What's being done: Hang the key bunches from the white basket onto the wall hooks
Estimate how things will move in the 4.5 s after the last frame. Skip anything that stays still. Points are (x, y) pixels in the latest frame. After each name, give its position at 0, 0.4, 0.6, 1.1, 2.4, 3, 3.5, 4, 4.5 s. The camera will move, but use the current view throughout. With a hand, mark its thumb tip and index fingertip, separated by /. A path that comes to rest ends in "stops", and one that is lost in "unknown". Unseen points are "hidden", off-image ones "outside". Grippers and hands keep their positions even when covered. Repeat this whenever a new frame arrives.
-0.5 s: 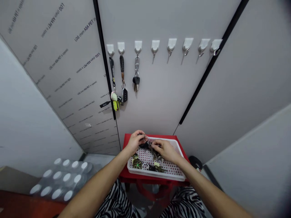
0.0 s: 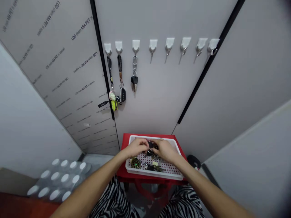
left hand: (146, 149)/(148, 150) (141, 148)/(143, 149) (142, 146)/(146, 145) (148, 146)/(151, 145) (159, 146)/(155, 145) (159, 147)/(155, 146) unknown
right hand: (152, 150)/(150, 142) (159, 146)/(155, 138) (161, 145)/(158, 137) (162, 148)/(156, 144) (167, 150)/(166, 149) (164, 148)/(160, 147) (167, 149)/(168, 143) (166, 153)/(163, 147) (163, 154)/(159, 148)

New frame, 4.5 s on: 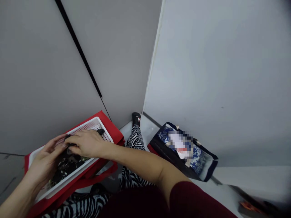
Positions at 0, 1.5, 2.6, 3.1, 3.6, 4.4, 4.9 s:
small bunch of black-headed keys: (67, 142) outside outside stops
key bunch with silver carabiner: hidden hidden (85, 140) (85, 140) (85, 140) (46, 109) outside

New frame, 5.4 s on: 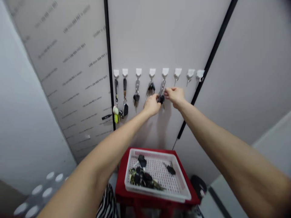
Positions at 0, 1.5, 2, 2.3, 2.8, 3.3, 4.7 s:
ring of black and silver keys: (142, 161) hidden hidden hidden (143, 160) (162, 134) (175, 89)
single black-headed car key: (170, 170) (153, 166) (152, 163) (159, 166) (171, 171) stops
left hand: (159, 104)/(159, 97) (144, 169)/(149, 167) (146, 162)/(148, 162) (144, 167)/(147, 168) (139, 161)/(142, 157) (162, 139)/(164, 136) (149, 170)/(153, 165)
right hand: (166, 89)/(165, 93) (156, 166)/(155, 169) (156, 165)/(154, 165) (154, 164)/(151, 165) (148, 158)/(147, 161) (165, 128)/(165, 131) (158, 165)/(155, 163)

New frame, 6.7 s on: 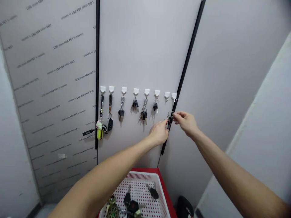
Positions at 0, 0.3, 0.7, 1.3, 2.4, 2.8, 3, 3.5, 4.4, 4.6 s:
black keys on large ring: (169, 121) (175, 107) (172, 110) stops
key bunch with oval black fob: (133, 206) (133, 206) (133, 206) (133, 206) (136, 190) (149, 154) (160, 125) (165, 107) stops
left hand: (166, 130)/(169, 122) (176, 120)/(177, 113) (166, 130)/(167, 121) (127, 191)/(132, 182) (133, 182)/(134, 184) (145, 148)/(148, 146) (154, 128)/(158, 122) (161, 119)/(164, 113) (140, 151)/(141, 146) (130, 154)/(130, 149)
right hand: (174, 114)/(173, 117) (180, 102)/(181, 104) (177, 106)/(178, 107) (138, 189)/(136, 187) (136, 186)/(134, 188) (151, 147)/(151, 151) (163, 118)/(163, 119) (168, 102)/(169, 102) (145, 153)/(146, 158) (137, 160)/(134, 158)

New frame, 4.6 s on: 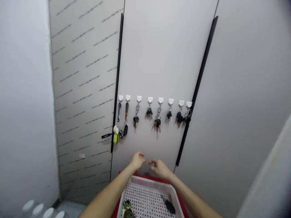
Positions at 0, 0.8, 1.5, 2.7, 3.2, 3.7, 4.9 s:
lanyard key bunch with neon yellow tag: (116, 132) (116, 132) hidden (125, 121) (117, 114) (111, 109) (140, 191)
black car fob with braided strap: (125, 130) (125, 130) hidden (129, 115) (122, 107) (115, 99) hidden
key bunch with wide silver clip: (136, 119) (136, 119) (136, 119) (139, 128) (155, 148) (165, 155) (170, 193)
left hand: (144, 161)/(144, 155) (156, 127)/(149, 111) unknown
right hand: (151, 167)/(149, 165) (159, 125)/(168, 110) (143, 119)/(143, 116) (138, 120)/(137, 123) (151, 140)/(152, 145) (161, 146)/(161, 152) (171, 187)/(166, 189)

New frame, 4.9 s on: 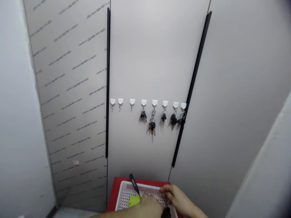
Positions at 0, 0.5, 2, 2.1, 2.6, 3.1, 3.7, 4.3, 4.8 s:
lanyard key bunch with neon yellow tag: (135, 200) (134, 197) (141, 207) stops
small bunch of black-headed keys: (143, 115) (143, 115) (145, 112) (142, 110) (143, 102) (142, 103) (144, 131) (144, 195) hidden
key bunch with silver carabiner: (152, 125) (152, 125) (152, 125) (152, 125) (152, 125) (148, 124) (152, 137) (154, 199) hidden
ring of black and silver keys: (163, 117) (163, 117) (166, 111) (167, 111) (158, 109) (150, 119) (155, 129) (158, 197) hidden
left hand: (158, 217)/(159, 212) outside/(161, 210) (144, 110)/(144, 112) (143, 108)/(143, 111) (143, 101)/(142, 105) (145, 100)/(144, 103) (146, 126)/(148, 126) (147, 200)/(149, 191) (155, 191)/(152, 183)
right hand: (166, 193)/(161, 196) (160, 168)/(159, 171) (166, 109)/(167, 113) (167, 110)/(170, 113) (156, 107)/(157, 109) (148, 120)/(148, 122) (151, 130)/(149, 131) (154, 204)/(154, 195) (158, 208)/(159, 210)

